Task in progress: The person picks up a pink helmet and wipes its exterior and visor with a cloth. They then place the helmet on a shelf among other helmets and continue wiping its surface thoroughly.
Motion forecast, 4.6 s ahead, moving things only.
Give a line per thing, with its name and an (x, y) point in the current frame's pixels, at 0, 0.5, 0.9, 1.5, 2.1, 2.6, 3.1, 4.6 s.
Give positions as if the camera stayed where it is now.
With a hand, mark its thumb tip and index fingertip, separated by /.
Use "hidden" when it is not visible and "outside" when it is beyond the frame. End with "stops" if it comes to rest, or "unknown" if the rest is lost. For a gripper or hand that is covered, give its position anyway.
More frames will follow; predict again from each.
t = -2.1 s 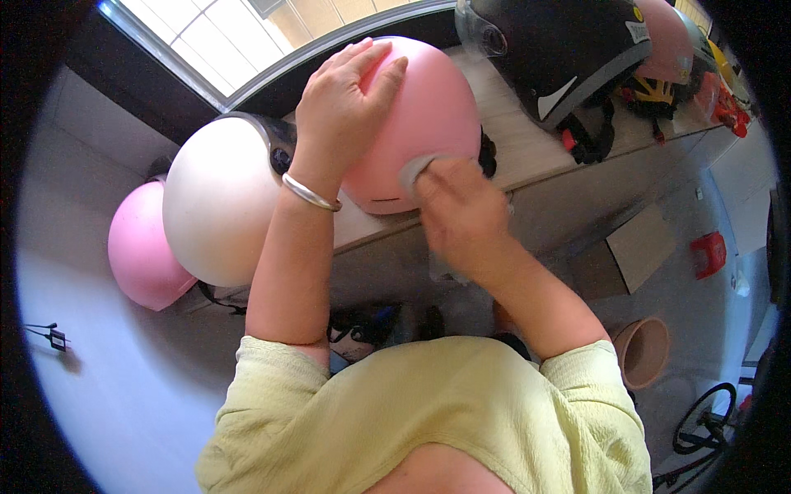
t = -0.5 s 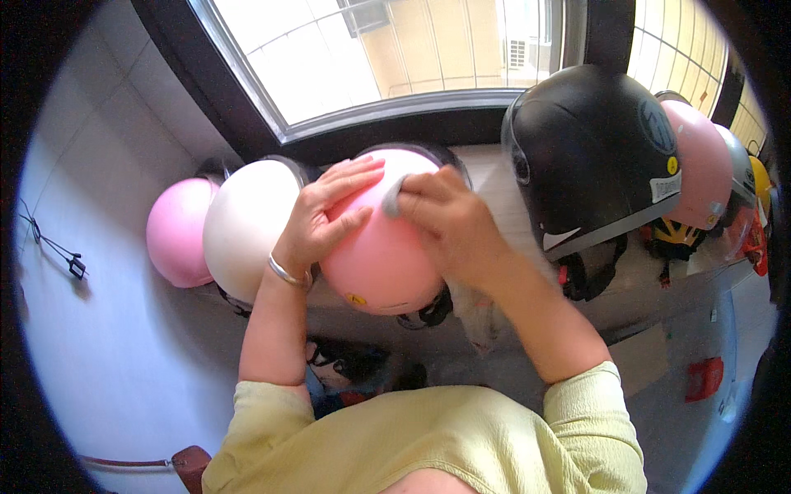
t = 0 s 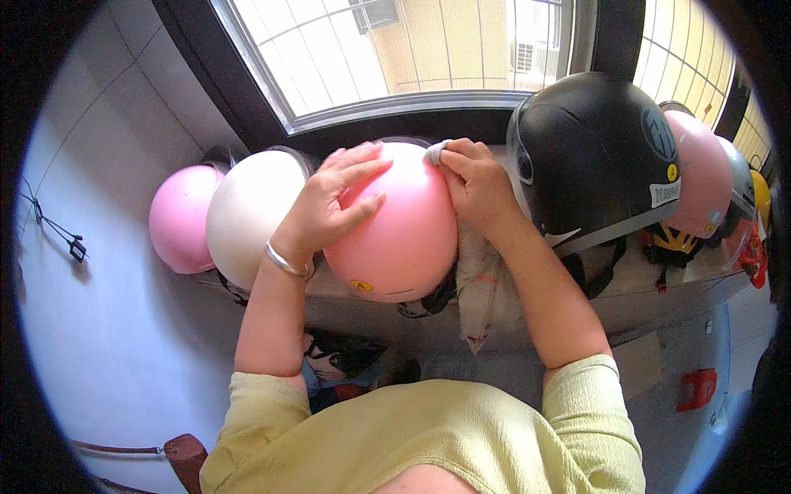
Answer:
grey cleaning cloth: (477, 278) (474, 283) (469, 278) (476, 267) (477, 298) (480, 308) (473, 278) (471, 280)
left hand: (384, 198)/(381, 156) (407, 222)/(369, 159) (400, 219)/(371, 156) (414, 239)/(391, 161) (382, 256)/(380, 172) (401, 245)/(362, 163) (409, 241)/(367, 162) (413, 242)/(369, 162)
right hand: (444, 164)/(439, 154) (431, 181)/(427, 173) (417, 177)/(409, 169) (412, 158)/(405, 156) (454, 223)/(449, 208) (446, 224)/(440, 215) (417, 172)/(413, 169) (442, 185)/(433, 177)

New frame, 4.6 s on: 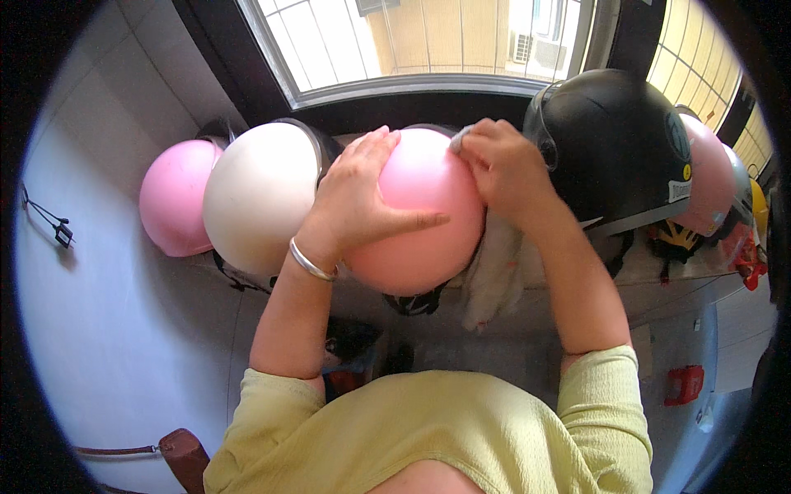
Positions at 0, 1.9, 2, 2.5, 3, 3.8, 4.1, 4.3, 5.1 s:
grey cleaning cloth: (494, 262) (496, 280) (494, 276) (492, 271) (514, 311) (530, 297) (469, 243) (469, 247) (471, 256)
left hand: (437, 222)/(389, 137) (426, 217)/(385, 137) (431, 217)/(389, 136) (430, 217)/(387, 135) (424, 215)/(384, 135) (411, 213)/(376, 136) (419, 214)/(384, 134) stops
right hand: (468, 164)/(458, 155) (449, 206)/(447, 196) (467, 191)/(464, 183) (472, 177)/(470, 169) (541, 290)/(530, 281) (497, 292)/(506, 261) (451, 234)/(464, 211) (461, 232)/(465, 212) (465, 250)/(468, 231)

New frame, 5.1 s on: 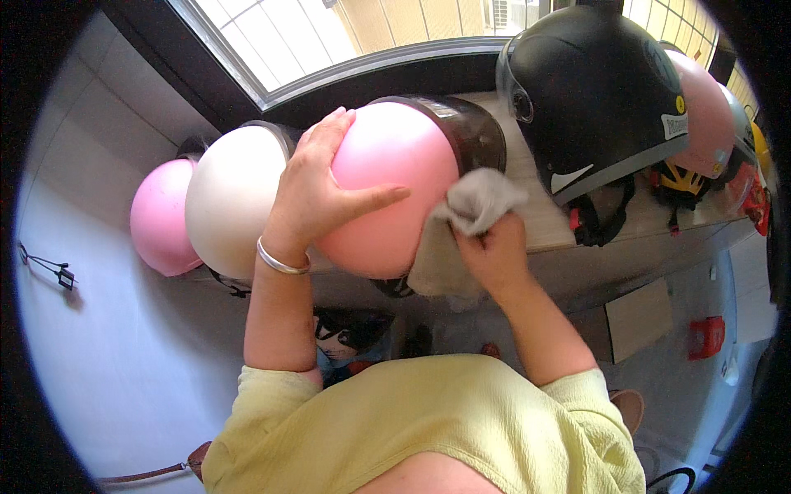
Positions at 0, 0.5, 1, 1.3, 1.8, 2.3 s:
light pink helmet with dark visor: (398, 186) (396, 186) (392, 189) (388, 191) (394, 189) (382, 189)
grey cleaning cloth: (460, 226) (521, 205) (450, 215) (464, 207) (460, 236) (482, 167)
left hand: (400, 190)/(349, 116) (383, 186)/(321, 107) (389, 212)/(336, 132) (390, 212)/(336, 132) (387, 210)/(334, 131) (395, 213)/(327, 131)
right hand: (452, 221)/(453, 200) (512, 197)/(521, 166) (444, 205)/(442, 184) (453, 189)/(452, 170) (444, 259)/(439, 235) (456, 213)/(447, 173)

